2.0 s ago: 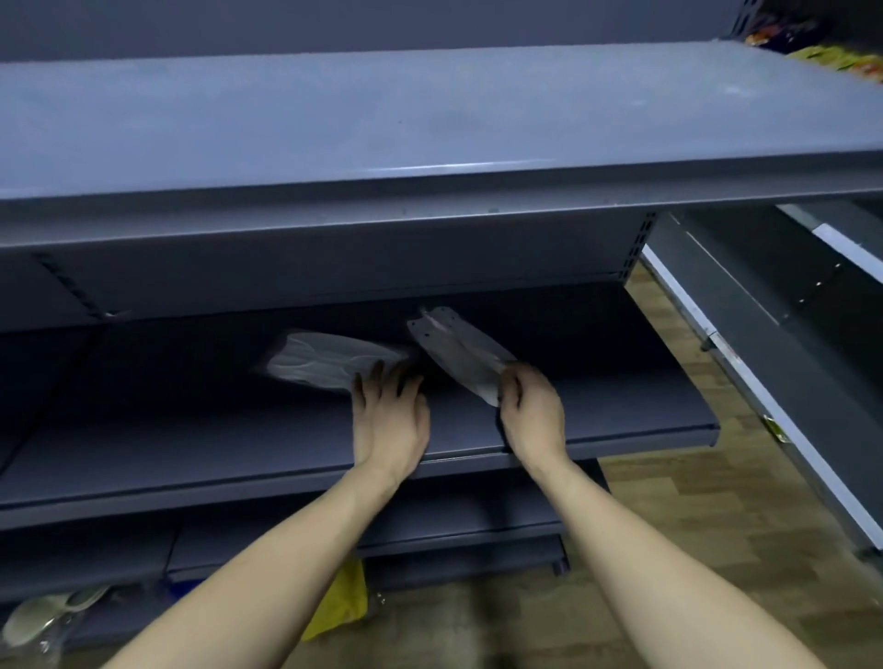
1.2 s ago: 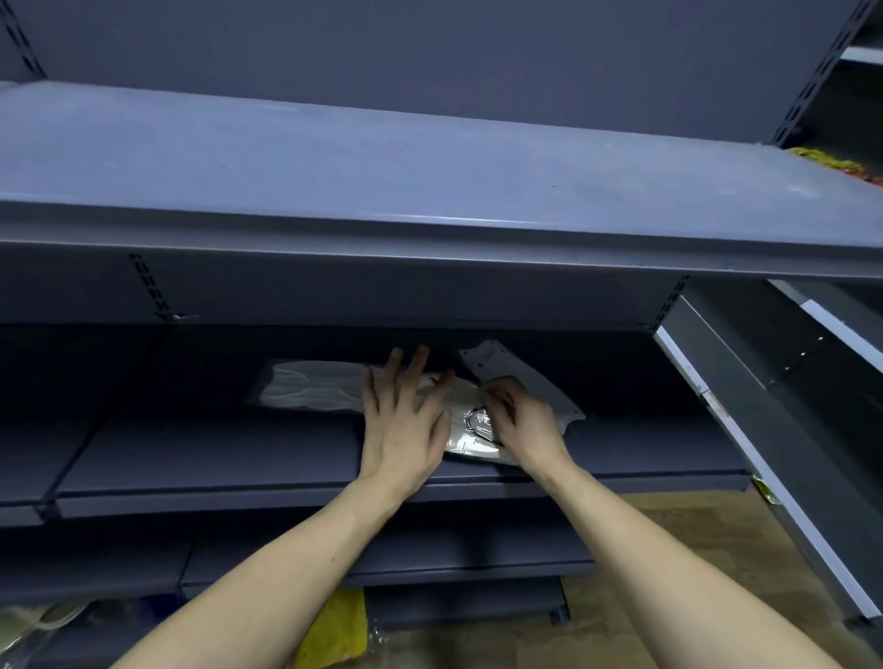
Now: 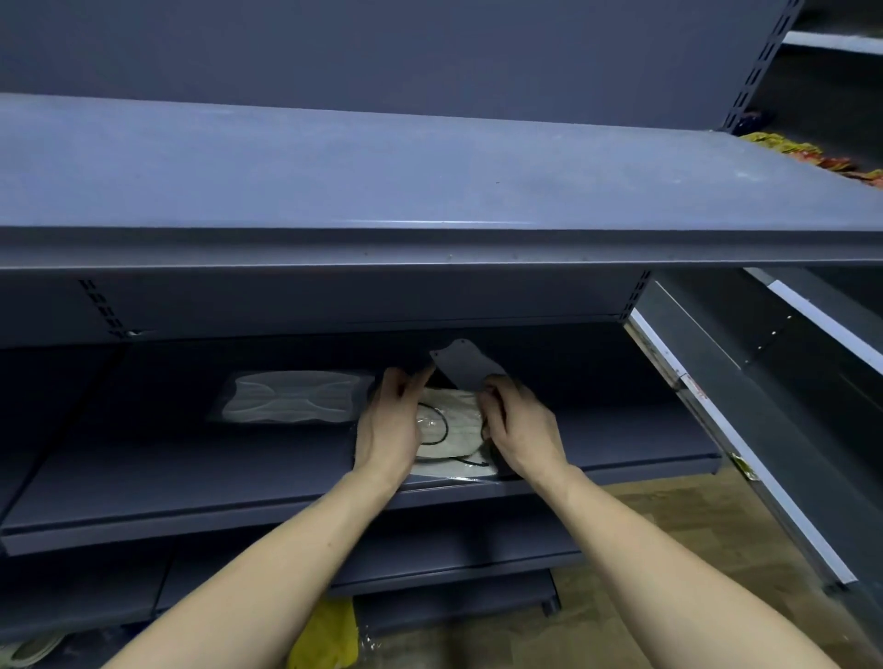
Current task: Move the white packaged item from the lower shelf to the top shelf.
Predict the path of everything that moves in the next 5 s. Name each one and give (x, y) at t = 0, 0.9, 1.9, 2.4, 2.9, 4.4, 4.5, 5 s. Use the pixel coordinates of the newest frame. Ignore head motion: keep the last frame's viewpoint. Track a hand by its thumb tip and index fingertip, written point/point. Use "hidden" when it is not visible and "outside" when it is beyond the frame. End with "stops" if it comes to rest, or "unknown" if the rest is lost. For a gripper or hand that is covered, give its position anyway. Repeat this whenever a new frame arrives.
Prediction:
cream packaged masks with black ear loops: (447, 432) (435, 434) (441, 435) (439, 451) (439, 464) (359, 537) (338, 582) outside
left hand: (400, 410)/(427, 361) (432, 430)/(434, 420) (456, 448)/(436, 419) (439, 504)/(429, 414) (425, 496)/(432, 419) (297, 564)/(326, 494) (261, 637)/(305, 563) outside
right hand: (484, 395)/(483, 384) (501, 400)/(505, 397) (477, 416)/(483, 390) (445, 468)/(464, 402) (443, 505)/(452, 411) (449, 559)/(401, 494) (429, 596)/(376, 528) outside

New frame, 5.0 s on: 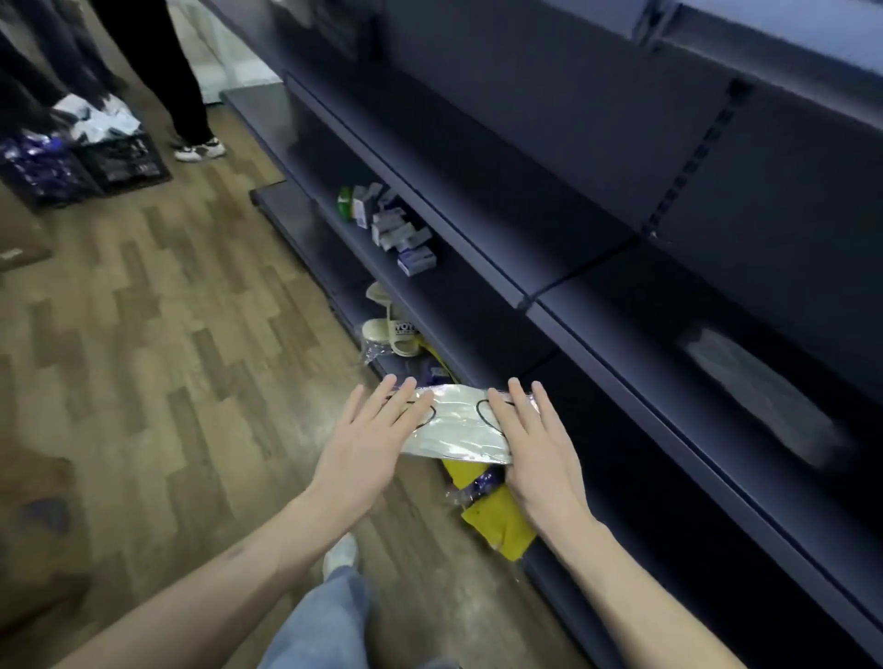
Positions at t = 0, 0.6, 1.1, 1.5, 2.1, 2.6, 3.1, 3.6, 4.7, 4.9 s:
cream packaged masks with black ear loops: (457, 423) (230, 247) (201, 136) (159, 85) (174, 32) outside outside outside outside outside
left hand: (371, 437)/(414, 405) (171, 279)/(201, 229) (157, 175)/(183, 144) (149, 104)/(166, 94) (159, 43)/(184, 39) (199, 14)/outside outside (293, 1)/outside (246, 33)/(265, 21) (229, 54)/(251, 45)
right hand: (518, 470)/(495, 394) (304, 266)/(280, 230) (262, 168)/(240, 136) (215, 112)/(192, 80) (214, 62)/(206, 34) (247, 23)/outside outside outside (245, 41)/(267, 44) (230, 73)/(249, 68)

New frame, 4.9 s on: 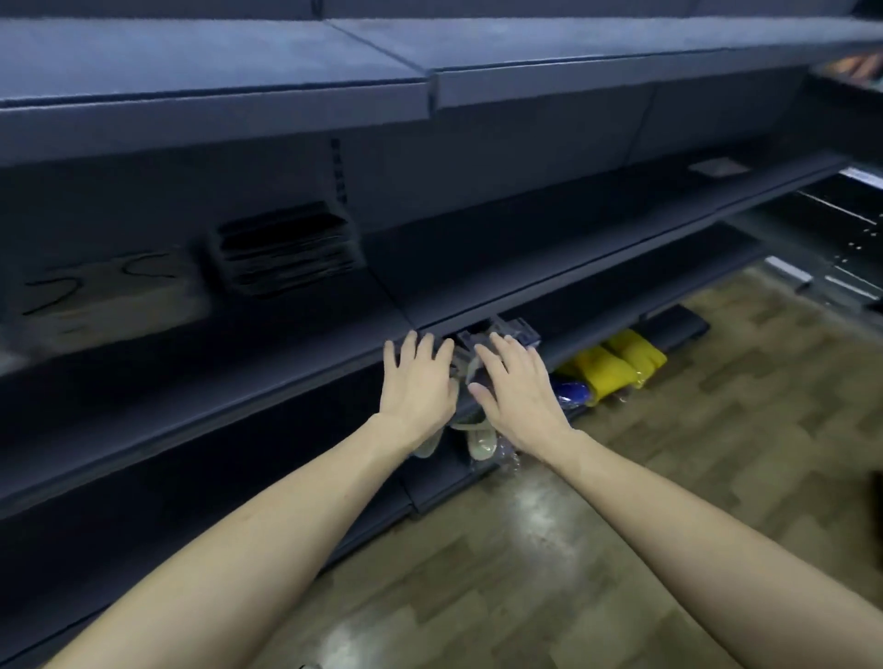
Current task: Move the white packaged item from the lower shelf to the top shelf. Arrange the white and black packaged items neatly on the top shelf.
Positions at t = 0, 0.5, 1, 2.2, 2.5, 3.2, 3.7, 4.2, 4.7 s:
white packaged mask: (719, 167) (719, 167) (719, 167) (719, 167) (719, 167) (729, 181) (749, 194) (748, 197) (727, 237)
left hand: (451, 375)/(448, 335) (673, 407)/(673, 374) (806, 363)/(801, 338) (793, 189)/(783, 173) (748, 174)/(730, 159) (751, 185)/(720, 162) (778, 205)/(743, 179) (753, 211)/(749, 189) (753, 262)/(740, 234)
right hand: (475, 386)/(483, 349) (685, 418)/(693, 392) (823, 364)/(825, 355) (808, 206)/(805, 192) (770, 181)/(762, 170) (762, 180)/(730, 162) (773, 201)/(750, 174) (768, 198)/(759, 184) (734, 228)/(733, 218)

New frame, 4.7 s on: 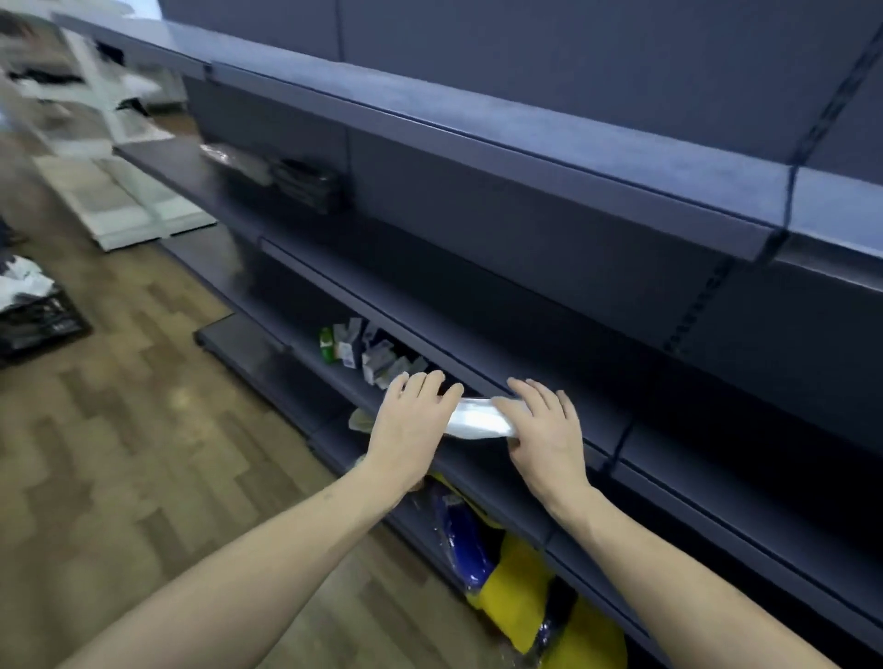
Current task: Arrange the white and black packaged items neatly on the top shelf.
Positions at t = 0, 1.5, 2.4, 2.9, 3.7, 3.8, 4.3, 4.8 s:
white packaged mask: (475, 418) (145, 234) (182, 171) (220, 148) stops
left hand: (413, 437)/(444, 399) (94, 237)/(109, 198) (133, 164)/(153, 155) (187, 135)/(200, 118) (199, 147)/(211, 138) (189, 149)/(202, 140) (158, 164)/(177, 155) (178, 189)/(198, 183)
right hand: (524, 442)/(502, 407) (160, 224)/(161, 219) (186, 178)/(185, 160) (219, 150)/(218, 137) (207, 155)/(218, 146) (196, 154)/(210, 146) (166, 164)/(185, 157) (190, 196)/(213, 190)

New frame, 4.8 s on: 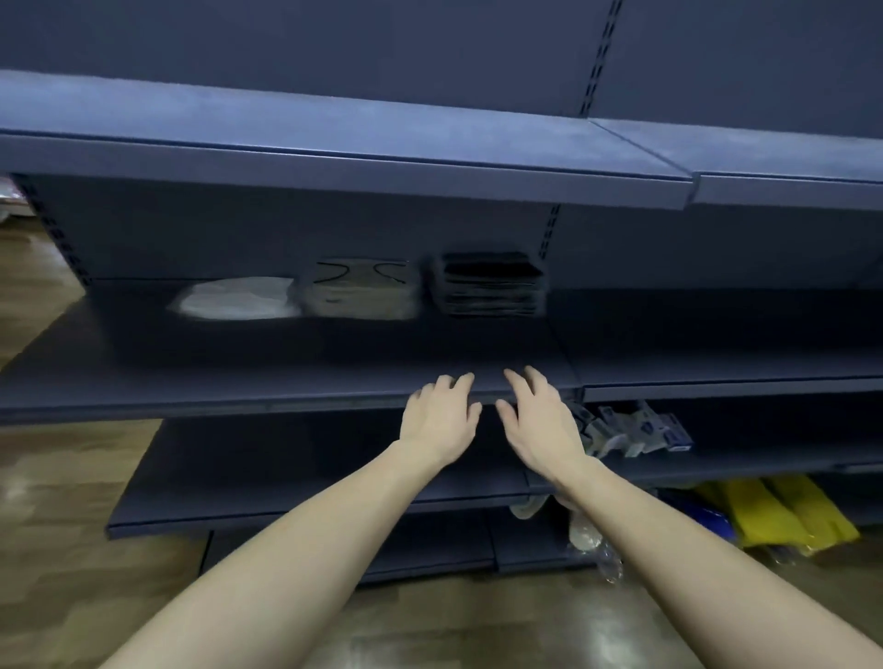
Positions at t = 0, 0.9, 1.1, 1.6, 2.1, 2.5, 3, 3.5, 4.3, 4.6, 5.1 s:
stack of black packaged masks: (488, 284) (486, 286) (483, 292) (482, 291) (485, 303) (489, 304) (485, 290) (483, 285) (485, 293) stops
left hand: (478, 400)/(468, 371) (467, 246)/(448, 245) (467, 259)/(448, 255) (488, 274)/(468, 274) (487, 311)/(474, 283) (484, 322)/(478, 281) (479, 310)/(477, 258) (486, 303)/(470, 254) (493, 293)/(476, 253) (497, 303)/(480, 263) (498, 303)/(456, 251)
right hand: (502, 398)/(511, 368) (510, 252)/(513, 263) (509, 256)/(511, 266) (515, 273)/(511, 272) (500, 298)/(515, 274) (499, 308)/(523, 263) (496, 303)/(518, 250) (493, 298)/(508, 257) (499, 290)/(509, 259) (499, 289)/(500, 259) (504, 284)/(533, 254)

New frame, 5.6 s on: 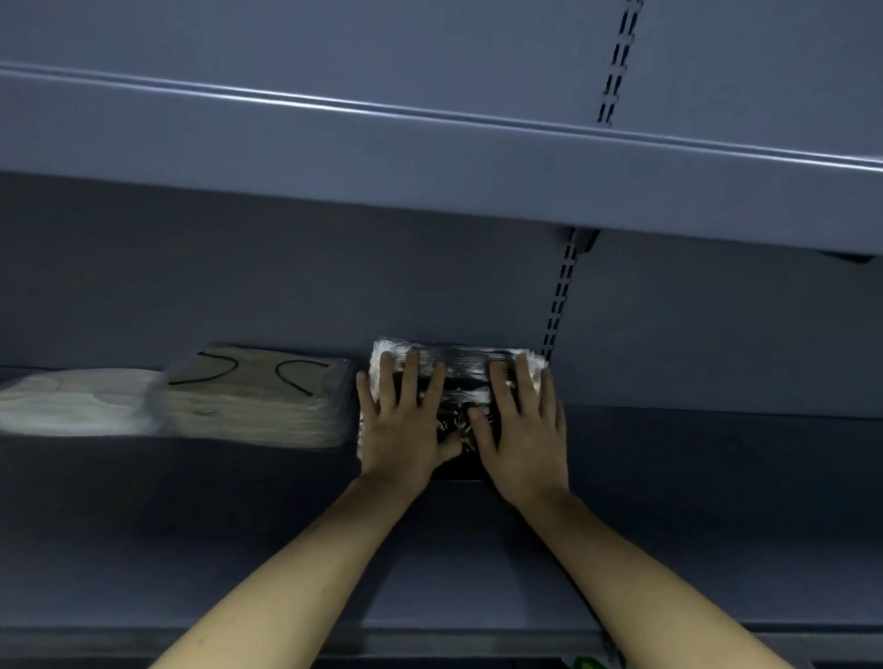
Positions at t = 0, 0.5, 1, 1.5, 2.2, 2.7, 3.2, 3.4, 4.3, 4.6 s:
stack of black packaged masks: (457, 411) (456, 417) (454, 421) (456, 425) stops
left hand: (461, 434)/(434, 369) (445, 401)/(434, 366) (447, 408)/(435, 363) (457, 404)/(421, 351) (469, 477)/(423, 360) (476, 479)/(432, 362) (474, 474)/(447, 370) (476, 501)/(456, 374) (480, 487)/(448, 369) (457, 412)/(393, 346)
right hand: (477, 408)/(499, 365) (470, 409)/(483, 363) (463, 414)/(475, 366) (476, 406)/(529, 359) (489, 404)/(531, 360) (469, 418)/(485, 374) (450, 419)/(478, 360) (455, 421)/(486, 363) (447, 419)/(479, 363) (497, 388)/(540, 354)

